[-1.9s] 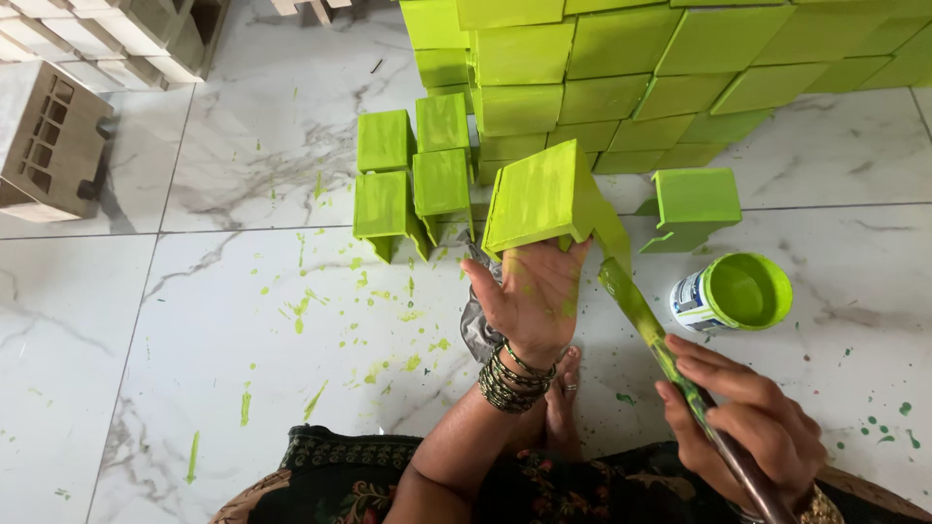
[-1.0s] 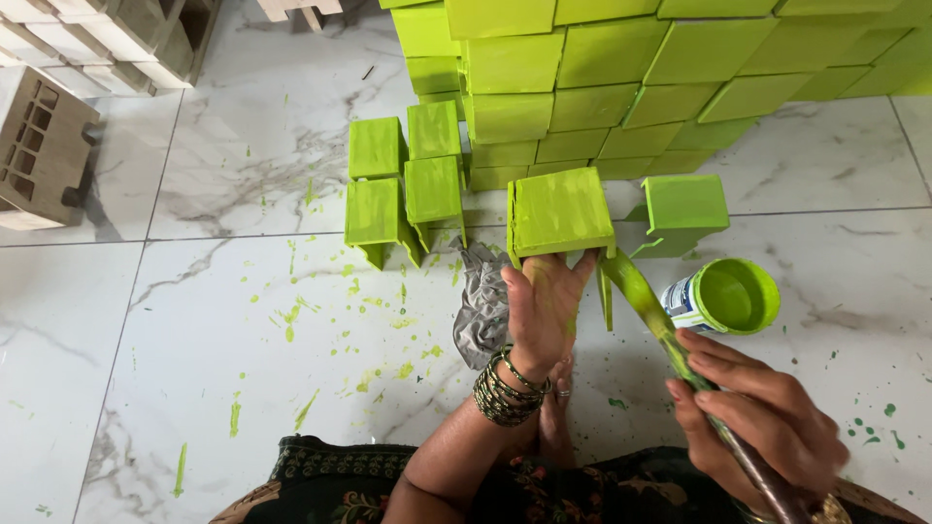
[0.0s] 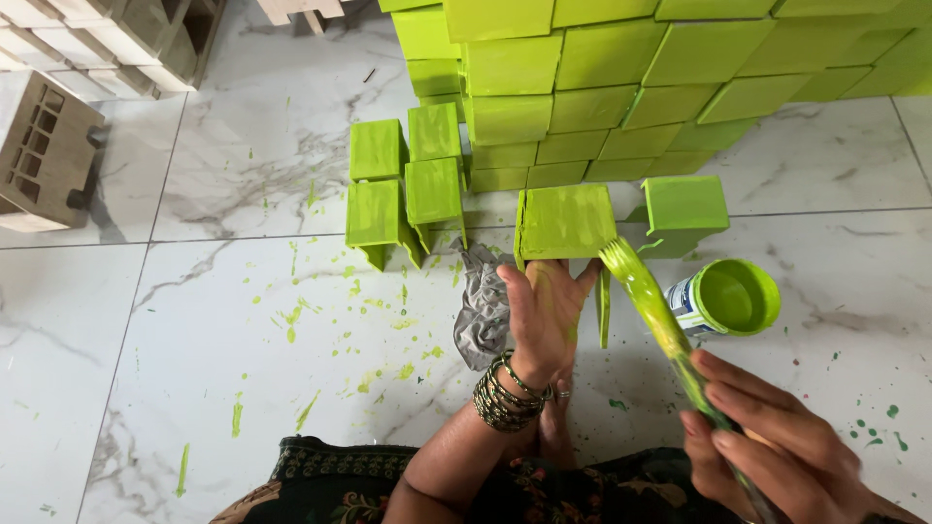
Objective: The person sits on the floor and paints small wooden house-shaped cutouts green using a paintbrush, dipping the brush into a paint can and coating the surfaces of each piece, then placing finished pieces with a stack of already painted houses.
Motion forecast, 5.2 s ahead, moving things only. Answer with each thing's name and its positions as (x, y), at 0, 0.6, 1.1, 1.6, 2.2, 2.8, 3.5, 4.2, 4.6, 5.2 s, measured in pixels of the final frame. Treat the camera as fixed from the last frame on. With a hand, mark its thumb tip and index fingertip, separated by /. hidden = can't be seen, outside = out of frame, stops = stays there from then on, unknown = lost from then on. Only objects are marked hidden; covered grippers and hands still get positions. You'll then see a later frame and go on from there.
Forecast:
green wooden house cutout: (566, 226) (566, 226) (560, 226) (562, 226) (547, 218) (542, 216) (552, 244) (505, 251) (500, 264) (483, 255)
paintbrush: (687, 374) (676, 376) (679, 374) (676, 381) (668, 404) (681, 418) (762, 259) (746, 288) (743, 319) (788, 270)
left hand: (495, 268)/(570, 211) (495, 275)/(572, 215) (480, 256)/(555, 201) (465, 246)/(564, 204) (463, 264)/(541, 198) (411, 244)/(514, 192) (430, 216)/(528, 203) (395, 226)/(509, 205) (384, 231)/(500, 209) (372, 232)/(479, 201)
right hand: (680, 425)/(723, 429) (666, 408)/(696, 416) (671, 400)/(698, 411) (664, 392)/(684, 399) (658, 419)/(682, 423) (658, 414)/(672, 417) (816, 258)/(830, 265) (751, 282)/(790, 277) (779, 309)/(830, 299) (824, 265)/(846, 264)

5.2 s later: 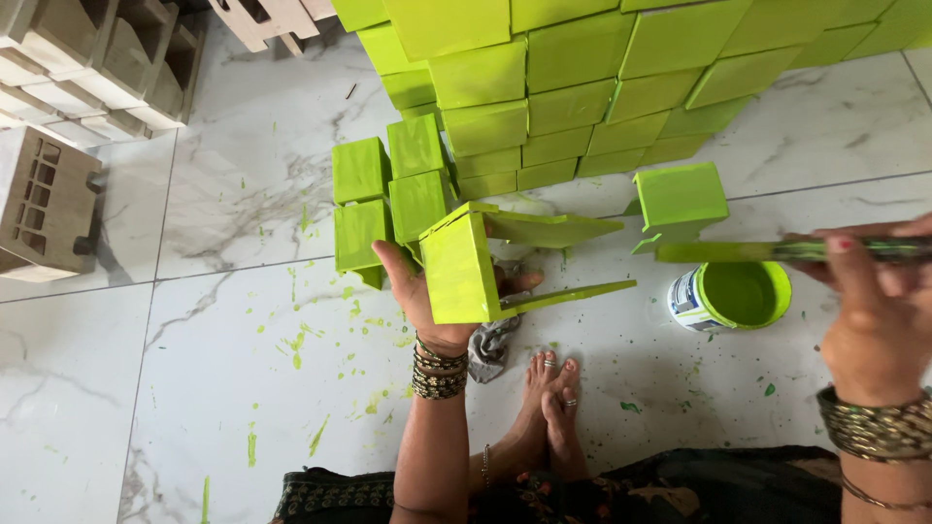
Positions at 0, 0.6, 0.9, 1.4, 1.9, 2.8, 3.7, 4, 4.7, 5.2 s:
green wooden house cutout: (481, 263) (528, 298) (534, 307) (541, 301) (539, 300) (532, 292) (499, 276) (491, 269) (485, 258) (487, 257)
paintbrush: (801, 250) (746, 323) (765, 279) (772, 344) (766, 351) (776, 320) (767, 289) (784, 276) (793, 269) (776, 288)
left hand: (368, 250)/(470, 210) (430, 248)/(515, 246) (434, 250)/(525, 256) (440, 242)/(543, 246) (432, 245)/(554, 244) (426, 244)/(526, 236) (390, 248)/(493, 225) (383, 250)/(483, 218) (379, 248)/(474, 206) (380, 250)/(470, 208)
right hand: (840, 243)/(864, 239) (799, 319)/(846, 301) (816, 288)/(872, 288) (803, 363)/(819, 362) (790, 381)/(867, 381) (782, 323)/(836, 325) (805, 289)/(847, 292) (792, 266)/(830, 280) (816, 257)/(855, 263) (792, 278)/(821, 279)

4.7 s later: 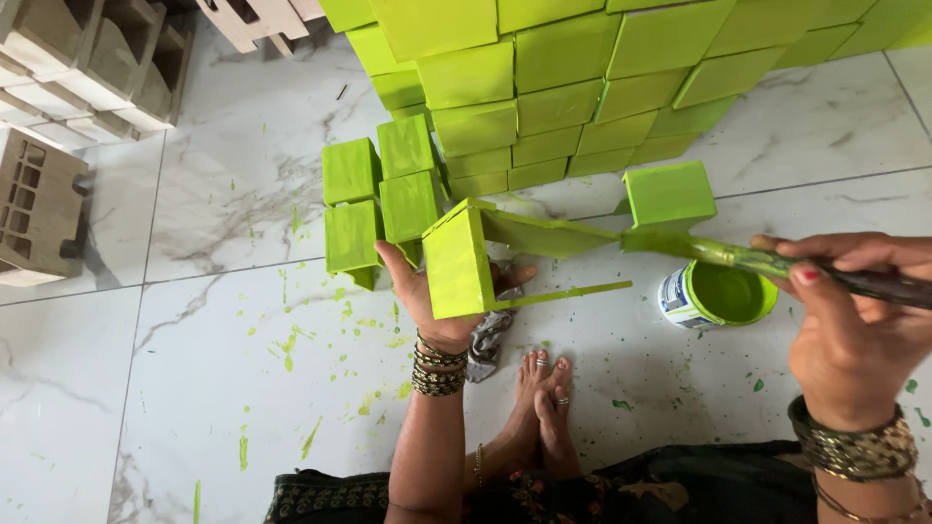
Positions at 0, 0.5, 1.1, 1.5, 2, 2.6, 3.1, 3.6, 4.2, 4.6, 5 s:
green wooden house cutout: (478, 258) (479, 257) (491, 251) (548, 291) (553, 304) (557, 281) (553, 252) (579, 244) (573, 250) (554, 242) (539, 228)
paintbrush: (779, 266) (763, 285) (772, 271) (751, 338) (766, 314) (759, 354) (782, 273) (738, 311) (745, 330) (736, 374) (692, 390)
left hand: (371, 249)/(465, 206) (372, 251)/(462, 208) (386, 244)/(485, 207) (448, 241)/(547, 247) (451, 242)/(573, 250) (449, 232)/(564, 224) (449, 237)/(537, 223) (441, 243)/(554, 219) (432, 241)/(547, 214) (425, 245)/(537, 209) (437, 260)/(536, 204)
right hand: (802, 254)/(839, 259) (779, 275)/(807, 276) (816, 270)/(845, 266) (808, 339)/(844, 321) (834, 336)/(874, 334) (798, 372)/(847, 365) (887, 317)/(862, 307) (748, 307)/(798, 298) (743, 351)/(767, 345) (722, 388)/(726, 388) (673, 392)/(677, 392)

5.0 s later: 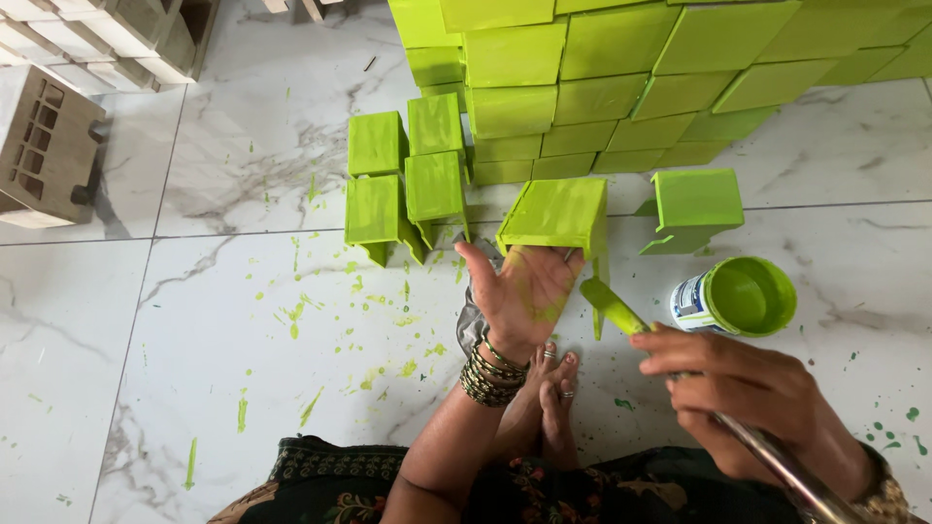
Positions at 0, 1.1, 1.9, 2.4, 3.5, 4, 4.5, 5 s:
green wooden house cutout: (558, 221) (561, 214) (597, 239) (584, 217) (599, 219) (616, 230) stops
paintbrush: (699, 396) (824, 264) (848, 266) (883, 282) (869, 272) (817, 281) (803, 289) (800, 303)
left hand: (452, 243)/(557, 197) (442, 228)/(544, 201) (459, 238)/(569, 218) (481, 235)/(575, 226) (498, 244)/(592, 220) (537, 290)/(605, 244) (547, 298)/(601, 250) (548, 299)/(606, 247)
right hand: (678, 397)/(684, 396) (871, 271)/(876, 255) (809, 276)/(822, 267) (861, 292)/(879, 266) (929, 256)/outside (871, 274)/(902, 249) (802, 282)/(861, 269) (807, 295)/(864, 288)

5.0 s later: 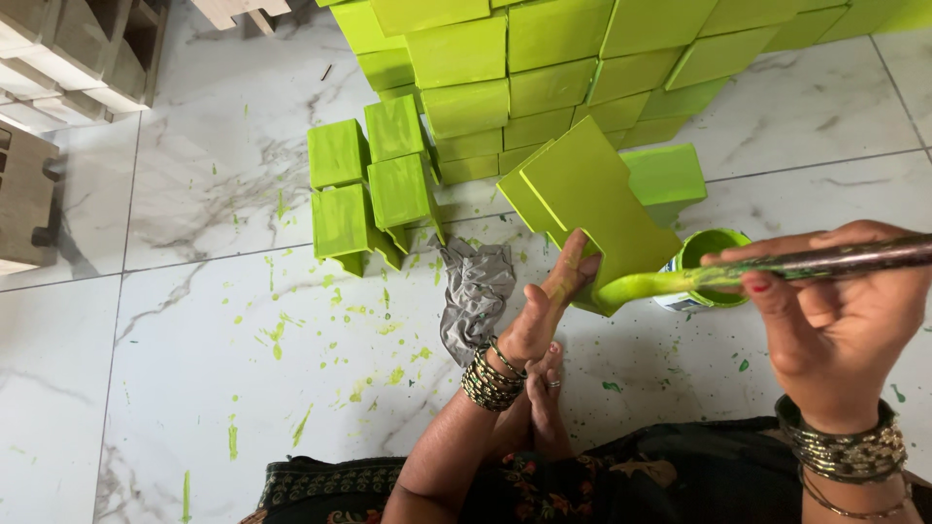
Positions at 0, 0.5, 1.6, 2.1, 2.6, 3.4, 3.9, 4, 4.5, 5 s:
paintbrush: (767, 269) (769, 311) (773, 316) (776, 311) (771, 329) (825, 228) (836, 223) (820, 248) (835, 236) (826, 238)
left hand: (528, 291)/(582, 233) (536, 292)/(579, 224) (565, 327)/(577, 230) (608, 360)/(590, 244) (608, 360)/(588, 245) (513, 321)/(593, 238) (492, 307)/(579, 233) (488, 303)/(574, 229) (467, 283)/(566, 222) (446, 262)/(555, 224)
right hand: (772, 261)/(826, 248) (749, 303)/(765, 288) (783, 317)/(789, 297) (774, 304)/(814, 287) (762, 318)/(790, 294) (908, 252)/(876, 241) (909, 258)/(884, 250) (925, 269)/(890, 261) (909, 266)/(883, 253) (913, 267)/(876, 256)

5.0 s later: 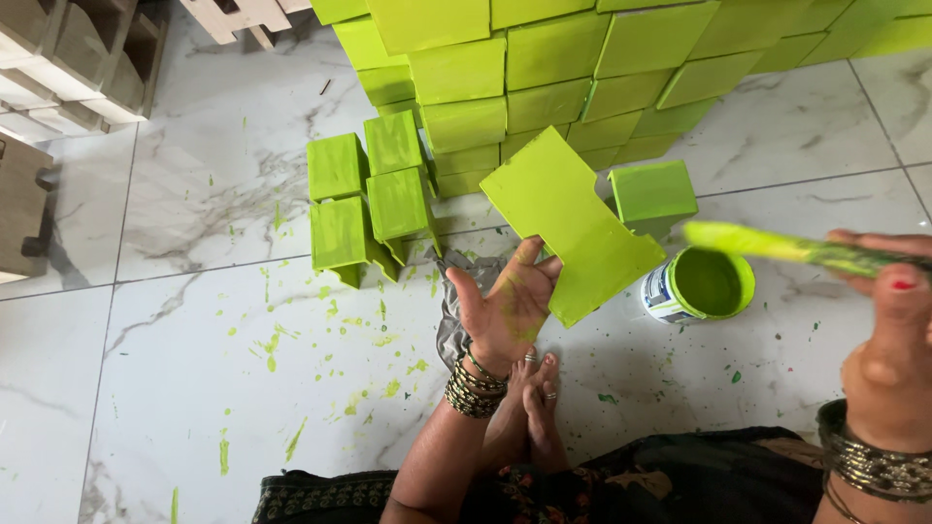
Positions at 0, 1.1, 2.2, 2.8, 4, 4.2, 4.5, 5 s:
green wooden house cutout: (572, 223) (600, 257) (623, 276) (636, 289) (633, 296) (632, 303) stops
paintbrush: (813, 252) (808, 251) (795, 266) (783, 276) (780, 225) (755, 219) (744, 236) (790, 222)
left hand: (442, 274)/(550, 237) (480, 274)/(593, 253) (501, 275)/(614, 270) (510, 283)/(627, 277) (513, 263)/(626, 270) (515, 260)/(628, 273) (526, 268)/(642, 279) (523, 270)/(635, 276)
right hand: (896, 280)/(861, 270) (844, 267)/(861, 253) (813, 278)/(878, 265) (802, 275)/(802, 261) (889, 215)/(873, 219) (821, 208)/(856, 181) (776, 234)/(819, 192) (834, 230)/(819, 213)

